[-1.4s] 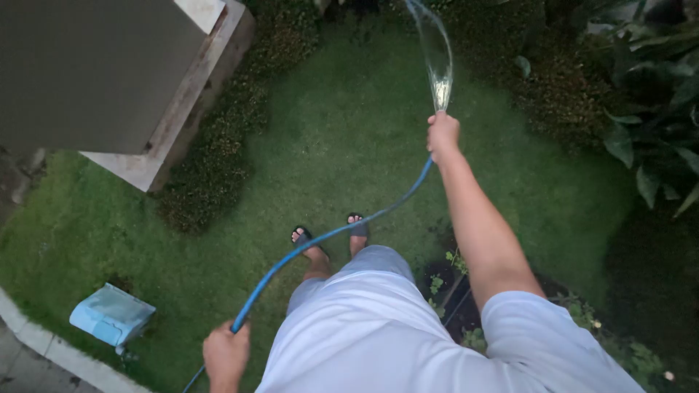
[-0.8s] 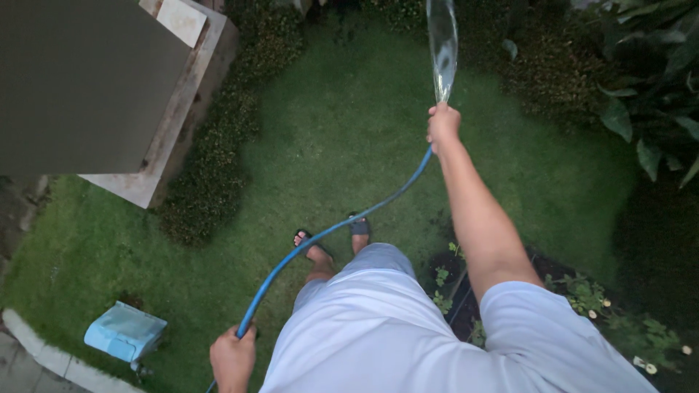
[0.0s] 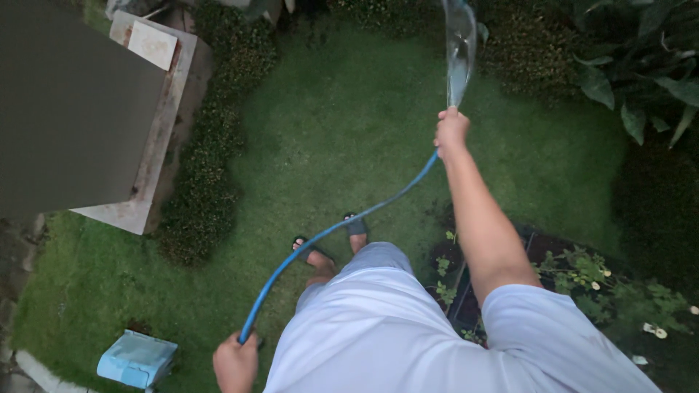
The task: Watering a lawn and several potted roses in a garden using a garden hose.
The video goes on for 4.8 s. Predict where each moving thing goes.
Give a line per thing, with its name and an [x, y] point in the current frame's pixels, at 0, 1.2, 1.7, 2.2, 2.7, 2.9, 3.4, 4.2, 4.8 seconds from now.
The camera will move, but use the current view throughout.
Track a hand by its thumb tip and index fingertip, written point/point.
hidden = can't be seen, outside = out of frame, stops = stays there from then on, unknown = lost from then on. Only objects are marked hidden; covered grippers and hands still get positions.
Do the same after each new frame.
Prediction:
blue garden hose: [333, 228] [346, 231] [354, 231] [367, 230] [371, 227] [364, 231] [351, 231] [357, 226] [405, 223]
left hand: [252, 335]/[249, 337] [259, 330]/[253, 335] [257, 323]/[250, 336] [263, 326]/[259, 323] [262, 317]/[255, 331] [257, 313]/[248, 322] [244, 304]/[237, 316] [240, 295]/[229, 301] [276, 291]/[267, 300]
right hand: [452, 108]/[441, 115] [474, 129]/[464, 133] [488, 133]/[476, 138] [514, 138]/[502, 141] [523, 142]/[510, 143] [517, 147]/[505, 151] [513, 156]/[500, 157] [526, 171]/[514, 169] [587, 178]/[574, 173]

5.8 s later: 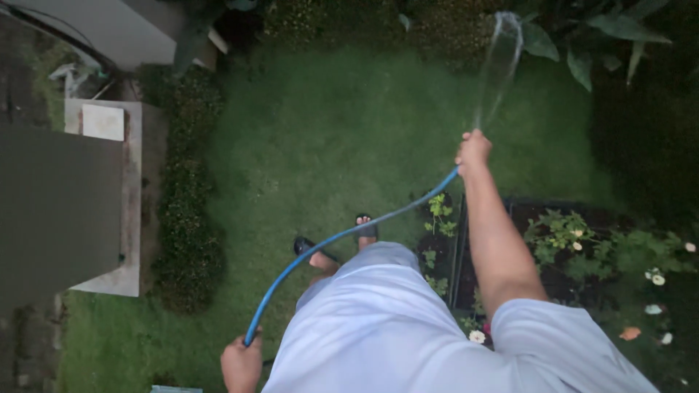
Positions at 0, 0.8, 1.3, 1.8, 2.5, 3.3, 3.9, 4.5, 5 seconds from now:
blue garden hose: [344, 233] [350, 235] [366, 227] [375, 221] [394, 217] [358, 230] [299, 293] outside outside
left hand: [258, 336]/[255, 345] [254, 328]/[248, 340] [263, 310]/[254, 322] [263, 309]/[255, 316] [276, 307]/[269, 313] [287, 336]/[286, 346] outside outside outside
right hand: [477, 133]/[466, 135] [476, 146]/[465, 148] [523, 140]/[510, 141] [553, 138]/[538, 138] [602, 141]/[590, 138] [514, 123]/[507, 124] [427, 153]/[422, 158] [269, 283]/[266, 289] [175, 353]/[177, 360]

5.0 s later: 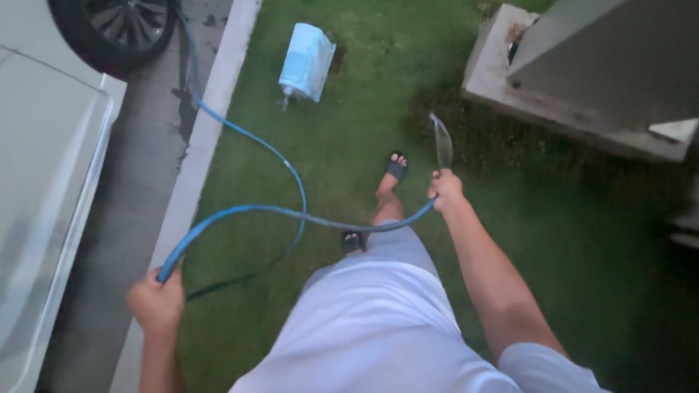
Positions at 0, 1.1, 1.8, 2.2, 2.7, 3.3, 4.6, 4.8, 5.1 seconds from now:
blue garden hose: [295, 214] [325, 47] [350, 8] outside outside outside [346, 27] [347, 19] [346, 29]
left hand: [174, 266]/[168, 274] [214, 76]/[208, 87] [233, 16]/[220, 30] outside [264, 8]/[252, 23] [268, 15]/[258, 28] [266, 44]/[261, 56] [268, 44]/[260, 60] [271, 49]/[264, 63]
right hand: [444, 168]/[437, 171] [468, 37]/[460, 38] [472, 29]/[462, 29] [485, 15]/[475, 15] outside/[468, 1] outside [444, 28]/[442, 32] [446, 10]/[439, 12] [444, 21]/[437, 25]

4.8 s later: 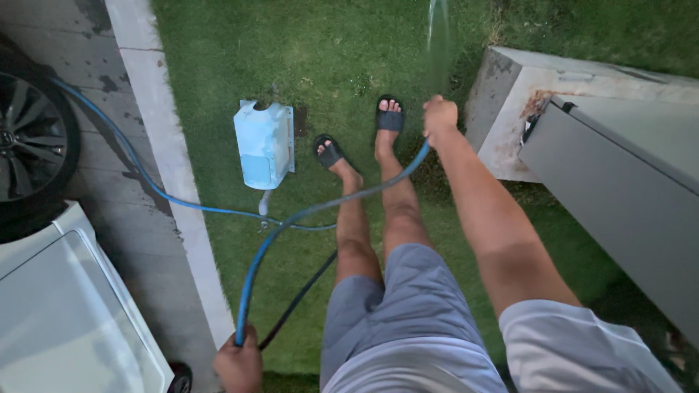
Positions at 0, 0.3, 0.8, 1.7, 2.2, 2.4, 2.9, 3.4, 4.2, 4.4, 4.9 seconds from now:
blue garden hose: [311, 210] [313, 210] [307, 218] [291, 219] [286, 223] [285, 224] [287, 225] [292, 225] [293, 224] stops
left hand: [249, 329]/[248, 340] [254, 332]/[254, 343] [263, 335]/[264, 356] [273, 338]/[279, 355] [276, 340]/[283, 352] [276, 341]/[284, 356] [275, 339]/[283, 357] [275, 337]/[281, 355] [278, 338]/[284, 353] [277, 337]/[281, 357] [278, 336]/[287, 351]
right hand: [435, 100]/[425, 106] [432, 98]/[423, 106] [401, 86]/[393, 98] [340, 63]/[334, 72] [319, 59]/[315, 71] [312, 54]/[308, 71] [316, 65]/[314, 77] [328, 66]/[327, 81] [327, 66]/[323, 79] [339, 64]/[336, 79] [340, 62]/[337, 80]

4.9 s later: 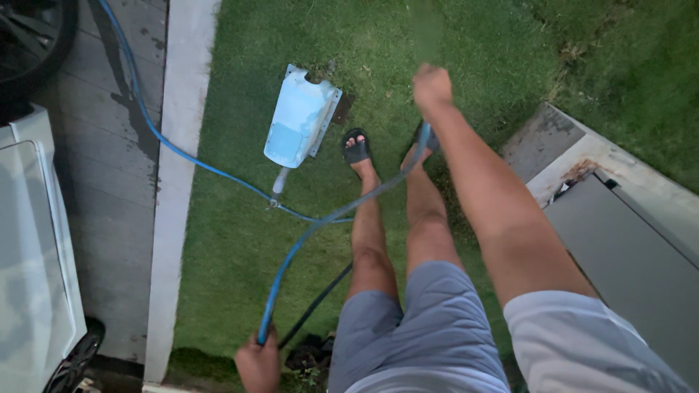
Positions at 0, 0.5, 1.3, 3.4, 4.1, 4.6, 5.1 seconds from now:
blue garden hose: [330, 217] [327, 216] [324, 223] [225, 290] [254, 368] outside outside
right hand: [426, 69]/[415, 85] [395, 45]/[386, 61] [419, 79]/[411, 93] [366, 240]/[379, 232] [379, 345]/[370, 337] [383, 385]/[373, 381] [399, 391]/[394, 386]

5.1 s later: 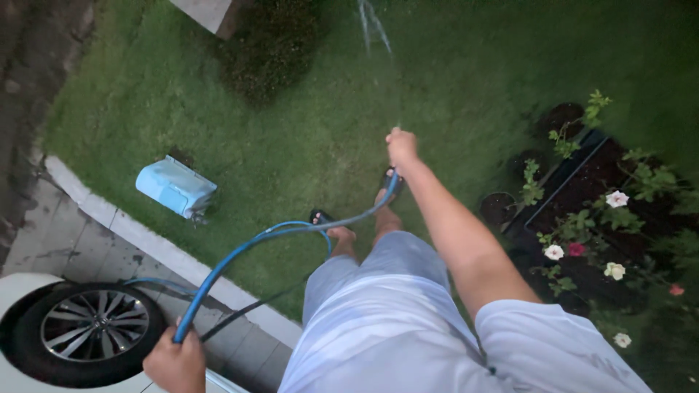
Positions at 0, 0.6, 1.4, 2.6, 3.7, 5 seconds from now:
blue garden hose: [289, 230] [326, 180] [352, 172] [356, 185] [352, 274] [397, 357]
left hand: [182, 322]/[182, 340] [200, 243]/[195, 262] [222, 192]/[213, 201] [240, 172]/[229, 180] [262, 235]/[237, 235] [342, 289]/[335, 280]
right hand: [396, 133]/[387, 141] [451, 122]/[440, 128] [467, 161]/[456, 163] [448, 221]/[445, 220] [400, 326]/[396, 325] outside

